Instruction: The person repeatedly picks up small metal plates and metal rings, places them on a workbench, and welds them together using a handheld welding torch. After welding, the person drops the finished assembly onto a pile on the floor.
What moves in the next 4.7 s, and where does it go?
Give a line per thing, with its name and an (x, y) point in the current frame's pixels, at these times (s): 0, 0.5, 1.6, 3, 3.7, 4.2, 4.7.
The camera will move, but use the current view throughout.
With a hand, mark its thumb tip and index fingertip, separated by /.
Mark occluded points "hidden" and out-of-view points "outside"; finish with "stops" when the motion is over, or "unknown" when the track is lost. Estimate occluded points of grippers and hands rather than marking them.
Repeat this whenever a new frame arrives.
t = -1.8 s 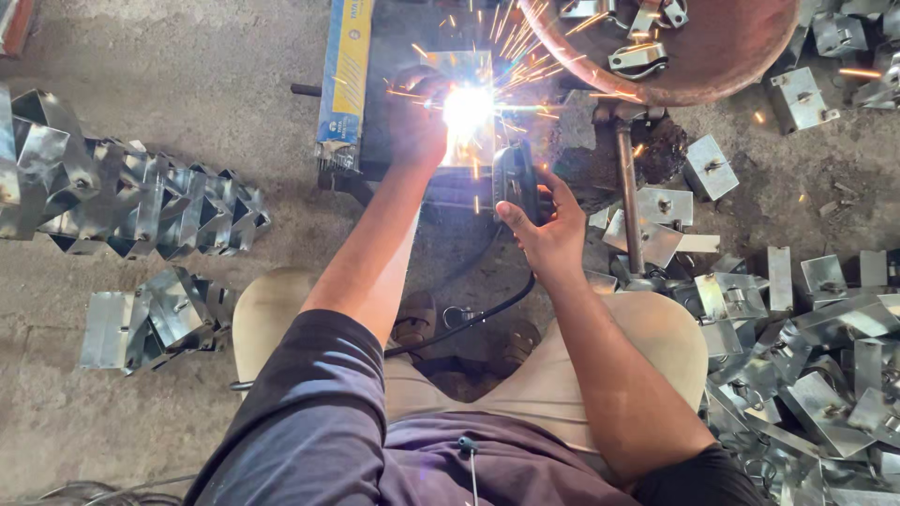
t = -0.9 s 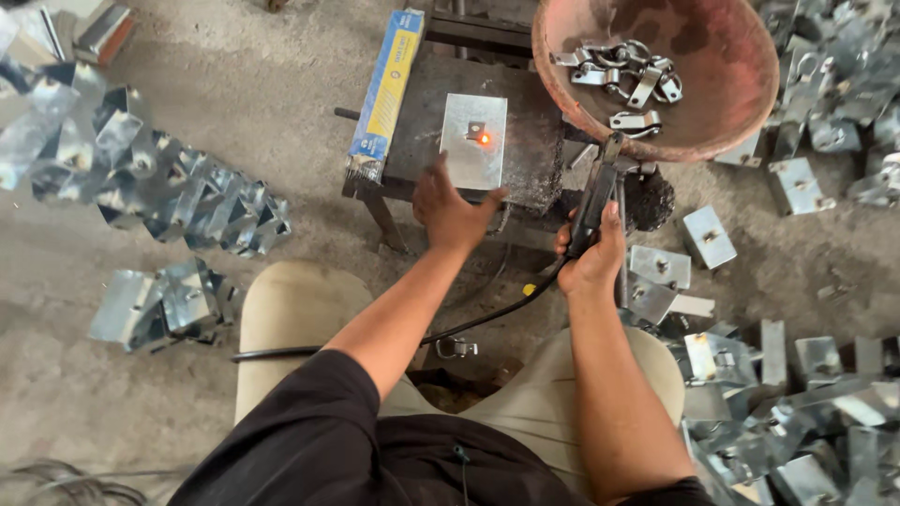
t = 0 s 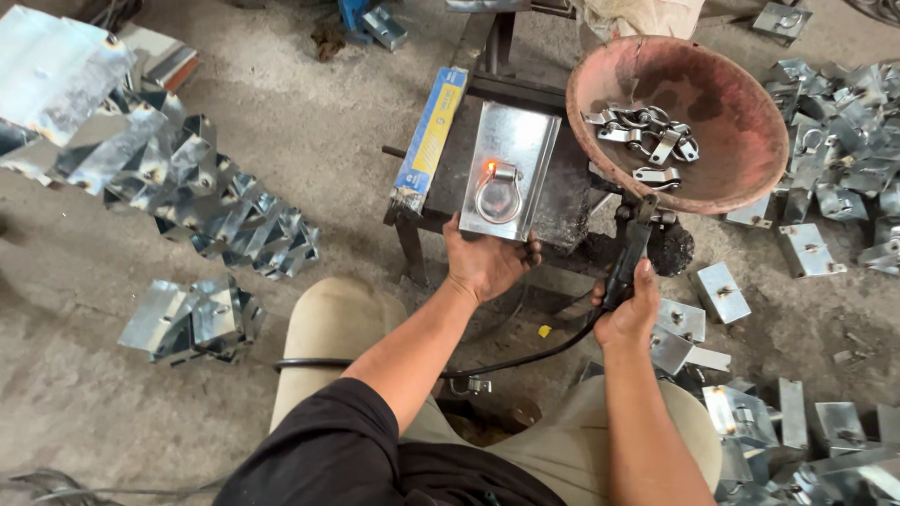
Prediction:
black welding electrode holder: (630, 253) (605, 254) (567, 269) (599, 253) (528, 257) stops
metal plate with attached ring: (509, 171) (512, 213) (523, 213) (533, 210) (548, 210) stops
left hand: (455, 212)/(523, 220) (465, 234)/(474, 165) (466, 240)/(486, 177) (492, 234)/(503, 173) (532, 353)/(546, 328) stops
right hand: (648, 265)/(627, 266) (593, 276)/(622, 254) (551, 285)/(582, 264) (604, 265)/(608, 257) (524, 288)/(542, 249) (514, 280)/(534, 245) (518, 279)/(538, 244)

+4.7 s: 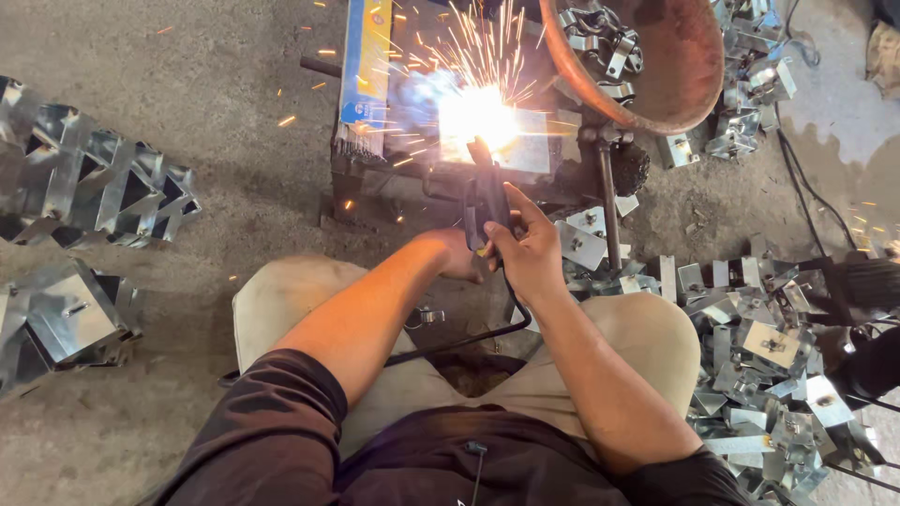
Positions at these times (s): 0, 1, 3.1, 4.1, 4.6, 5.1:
black welding electrode holder: (488, 200) (493, 196) (590, 415) stops
metal plate with attached ring: (492, 139) (492, 139) (479, 148) (899, 456) hidden hidden
left hand: (479, 285)/(488, 266) (485, 284)/(495, 266) (441, 211)/(476, 133) (567, 305)/(583, 271) (264, 253)/(245, 231) (89, 319)/(53, 319)
right hand: (488, 228)/(503, 185) (493, 228)/(507, 186) (633, 421)/(606, 418) (711, 451)/(703, 458) (651, 278)/(655, 278) (529, 235)/(530, 240)

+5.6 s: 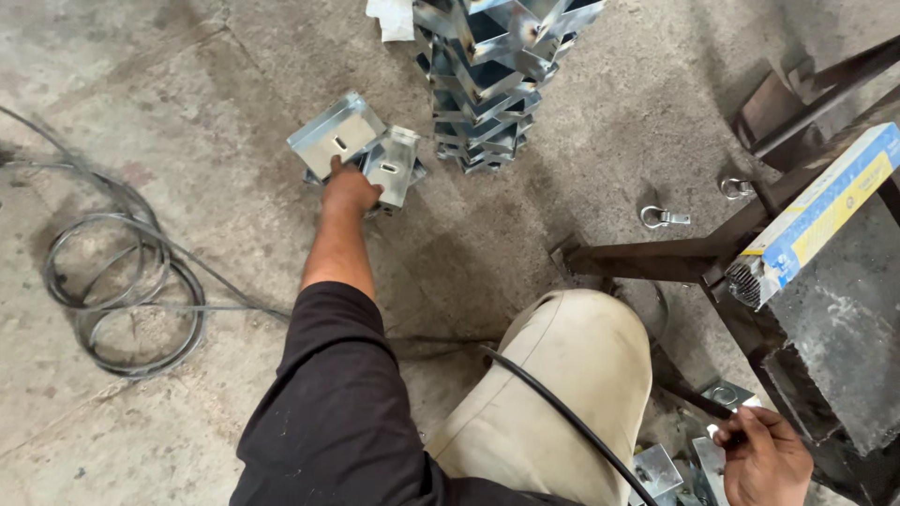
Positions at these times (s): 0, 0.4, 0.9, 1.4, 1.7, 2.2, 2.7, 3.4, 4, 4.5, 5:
slotted metal plate: (337, 138) (380, 153) (721, 290) (789, 345) (782, 369) stops
metal ring with clasp: outside outside outside outside outside (846, 380) (838, 375) outside (803, 460) (815, 381) (837, 343)
metal-handled hammer: (856, 479) (856, 479) (856, 479) (856, 479) (856, 479) (856, 479) (856, 479) (856, 479) (856, 479) (860, 456) (840, 445)
left hand: (384, 188)/(353, 167) (368, 165)/(346, 148) (706, 291)/(683, 287) (791, 385)/(767, 356) (893, 418)/(870, 384) (853, 389)/(846, 353) (829, 374)/(854, 339) outside (873, 486)/(863, 473) (844, 367)/(822, 338) (877, 337)/(837, 290)
right hand: (750, 415)/(745, 416) (763, 413)/(759, 413) (820, 453)/(815, 447) (805, 468)/(798, 464) (775, 445)/(768, 439) (793, 463)/(792, 458) (804, 468)/(797, 464) (803, 450)/(796, 445) (719, 450)/(726, 455) (816, 473)/(856, 495) (787, 466)/(804, 469)

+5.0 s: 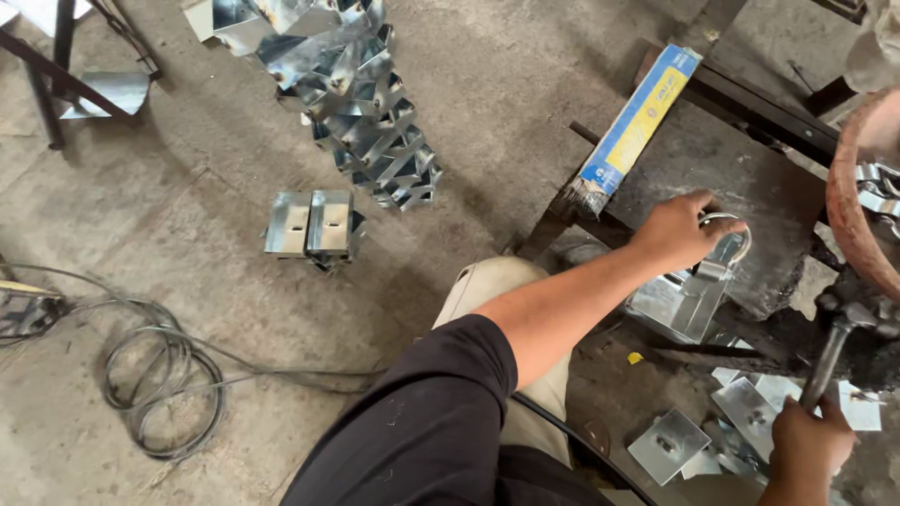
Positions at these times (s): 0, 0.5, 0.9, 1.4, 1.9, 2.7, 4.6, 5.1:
metal ring with clasp: (724, 246) (714, 256) (707, 254) (705, 260) (704, 256) (706, 259) hidden hidden
metal-handled hammer: (830, 354) (828, 373) (858, 378) (863, 392) outside (720, 353) (846, 383) (813, 363)
left hand: (742, 226)/(710, 201) (741, 234)/(724, 216) (733, 230)/(720, 221) (731, 241)/(708, 227) (722, 238)/(701, 230) (711, 237)/(710, 225) unknown
right hand: (790, 394)/(811, 393) (785, 417)/(766, 427) (815, 426)/(793, 441) (817, 441)/(800, 441) (814, 439)/(822, 433) (703, 411)/(716, 421) (795, 423)/(821, 419) outside

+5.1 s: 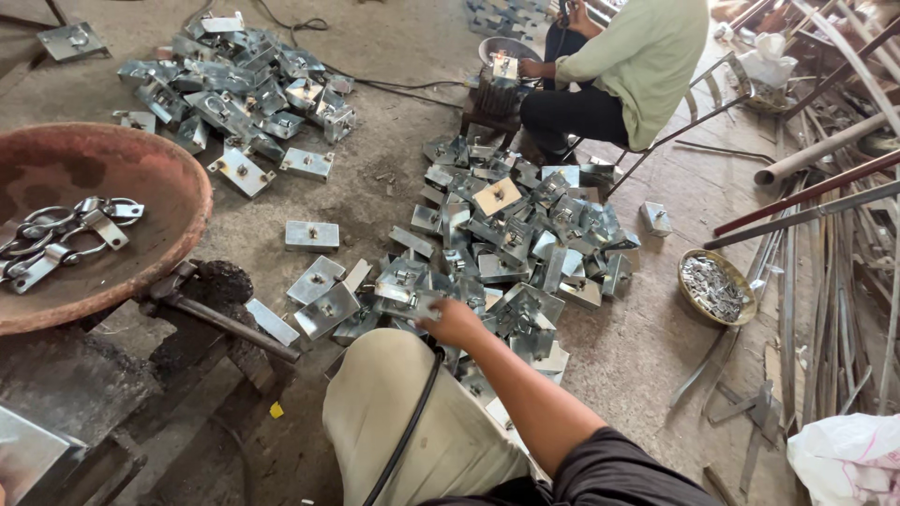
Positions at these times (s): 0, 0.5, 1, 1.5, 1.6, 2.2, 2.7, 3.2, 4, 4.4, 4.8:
black welding electrode holder: (432, 337) (459, 291) (235, 264) (116, 403) (102, 412) (81, 429) (75, 435) (72, 436) (97, 382) (112, 372) (104, 378)
slotted metal plate: hidden (27, 425) outside outside outside outside outside outside outside outside outside
right hand: (413, 323)/(429, 310) (450, 295)/(447, 312) (282, 242)/(258, 257) (128, 433)/(148, 375) (115, 444)/(135, 383) (94, 468)/(119, 396) (84, 480)/(100, 406) (85, 483)/(106, 405) (111, 414)/(123, 361) (121, 400)/(136, 356) (124, 401)/(136, 359)

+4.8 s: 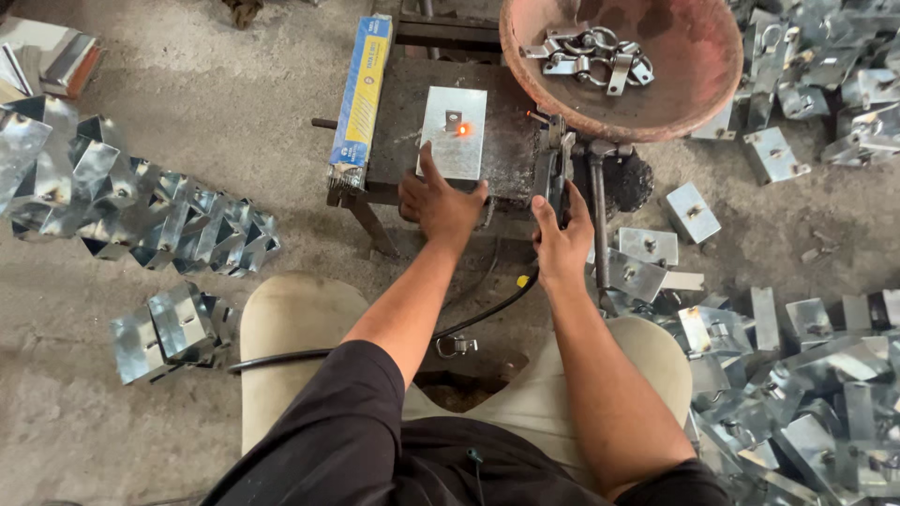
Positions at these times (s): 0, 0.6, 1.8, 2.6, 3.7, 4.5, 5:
black welding electrode holder: (553, 176) (589, 185) (510, 208) (509, 204) (570, 186) (473, 201) (474, 203)
slotted metal plate: (453, 134) (476, 132) (473, 157) (471, 154) (483, 154) stops
metal ring with clasp: (453, 124) (473, 110) hidden hidden (487, 151) hidden hidden
left hand: (483, 190)/(426, 146) (418, 181)/(483, 180) (418, 197)/(420, 124) (421, 195)/(419, 121) (508, 338)/(523, 296) (513, 329)/(527, 296) (512, 325)/(514, 299)
right hand: (538, 198)/(561, 180) (576, 201)/(595, 182) (489, 230)/(524, 205) (492, 226)/(521, 201) (557, 219)/(581, 190) (476, 235)/(470, 213) (477, 232)/(472, 209)

